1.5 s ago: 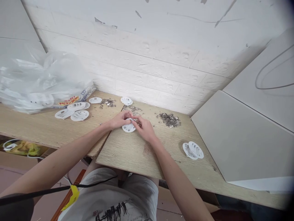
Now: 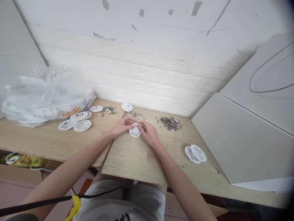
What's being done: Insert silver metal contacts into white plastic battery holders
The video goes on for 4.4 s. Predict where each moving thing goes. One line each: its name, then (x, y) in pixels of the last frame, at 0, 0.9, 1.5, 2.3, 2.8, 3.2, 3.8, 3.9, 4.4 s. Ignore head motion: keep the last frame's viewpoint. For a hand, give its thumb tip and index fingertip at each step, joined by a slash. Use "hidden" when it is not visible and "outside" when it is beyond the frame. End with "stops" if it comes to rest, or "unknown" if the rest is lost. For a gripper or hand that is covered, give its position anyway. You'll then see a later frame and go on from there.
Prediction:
round white plastic battery holder: (135, 130) (137, 124) (137, 123) (136, 124) (135, 124) (135, 125) (135, 127) stops
left hand: (137, 126)/(136, 122) (135, 121)/(134, 120) (133, 120)/(136, 119) (133, 118)/(135, 120) (134, 121)/(133, 120) (134, 122)/(134, 120) (135, 125)/(137, 123) stops
right hand: (139, 127)/(137, 124) (141, 125)/(141, 123) (141, 126)/(141, 123) (139, 127)/(140, 123) (139, 127)/(138, 123) (138, 127)/(137, 122) (139, 128)/(136, 127) (140, 128)/(137, 128) (144, 123)/(141, 125)

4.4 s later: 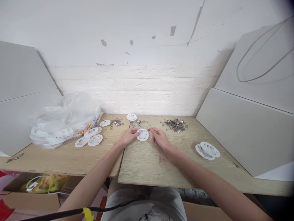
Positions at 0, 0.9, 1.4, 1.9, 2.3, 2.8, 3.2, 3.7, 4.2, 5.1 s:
small blue-handled screwdriver: hidden (166, 135) (163, 139) (159, 142) (157, 143) stops
right hand: (150, 129)/(147, 131) (165, 141)/(168, 147) (171, 124)/(164, 131) (163, 126)/(159, 135) (153, 132)/(158, 139) (152, 132)/(151, 131) (151, 133)/(150, 133) (153, 133)/(156, 138) (152, 133)/(155, 138) (151, 135)/(151, 137)

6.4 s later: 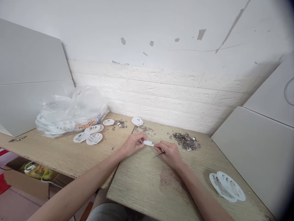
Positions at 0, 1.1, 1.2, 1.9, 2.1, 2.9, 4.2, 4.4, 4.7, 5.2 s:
round white plastic battery holder: (148, 143) (148, 143) (148, 143) (141, 135) (141, 136) (142, 139) (147, 144) (150, 146) (166, 157) (173, 163)
stack of white battery holders: (227, 187) (227, 187) (227, 187) (227, 187) (227, 187) (175, 169) (172, 170) (172, 169) (175, 172) (172, 172)
small blue-handled screwdriver: (158, 155) (158, 154) (158, 153) (231, 173) hidden hidden hidden hidden hidden (186, 188)
left hand: (144, 143)/(147, 143) (144, 143)/(146, 143) (144, 144)/(146, 143) (138, 131)/(139, 128) (139, 131)/(140, 130) (144, 135)/(143, 133) (147, 139)/(147, 138) (150, 142)/(150, 140) (167, 151)/(166, 150) (176, 156)/(174, 155)
right hand: (156, 146)/(154, 147) (156, 146)/(154, 148) (155, 146)/(154, 148) (213, 164)/(215, 161) unknown

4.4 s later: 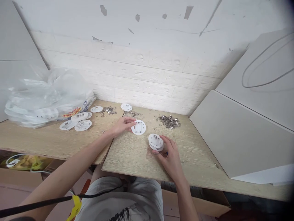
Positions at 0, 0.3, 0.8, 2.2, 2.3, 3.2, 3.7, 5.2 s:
round white plastic battery holder: (138, 127) (152, 135) (157, 139) (165, 139) (164, 139) (164, 139) (164, 139) (158, 138)
small blue-handled screwdriver: hidden hidden (166, 154) (172, 154) (172, 154) (172, 154) (171, 153) hidden
left hand: (138, 124)/(138, 122) (152, 130)/(152, 129) (160, 133)/(158, 133) (154, 150)/(159, 126) (153, 149)/(159, 127) (155, 145)/(158, 126) (156, 147)/(157, 125) (158, 150)/(160, 128)
right hand: (155, 149)/(158, 137) (155, 149)/(160, 136) (160, 147)/(159, 140) (163, 146)/(166, 140) (162, 146)/(165, 140) (161, 147)/(166, 140) (161, 146)/(165, 141) (155, 145)/(159, 140)

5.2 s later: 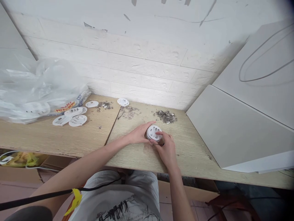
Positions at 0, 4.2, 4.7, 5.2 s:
round white plastic battery holder: (154, 132) (194, 139) stops
stack of white battery holders: (153, 136) (197, 142) stops
left hand: (155, 143)/(157, 122) (81, 129)/(82, 122) (80, 129)/(81, 123) (78, 125)/(81, 123)

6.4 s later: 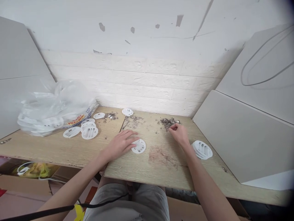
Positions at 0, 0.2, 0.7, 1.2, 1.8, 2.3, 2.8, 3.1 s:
small blue-handled screwdriver: hidden hidden hidden hidden (179, 126) (168, 126) (158, 125) (153, 128)
round white plastic battery holder: (138, 146) (138, 146) (143, 144) (144, 144) (141, 140) (139, 134) (135, 129) (136, 129)
small silver metal contact: hidden hidden (161, 125) (163, 126) (164, 126) (149, 126) (145, 123) (139, 127)
left hand: (135, 145)/(141, 139) (138, 142)/(142, 137) (138, 131)/(144, 125) (143, 140)/(143, 137) (142, 135)/(142, 134) (140, 129)/(139, 130) (135, 126)/(137, 127) (134, 127)/(136, 128)
right hand: (170, 130)/(170, 130) (167, 129)/(169, 130) (163, 127)/(160, 126) (163, 125)/(163, 124) (164, 126)/(165, 124) (149, 127)/(148, 126) (144, 123)/(145, 123) (139, 128)/(139, 127)

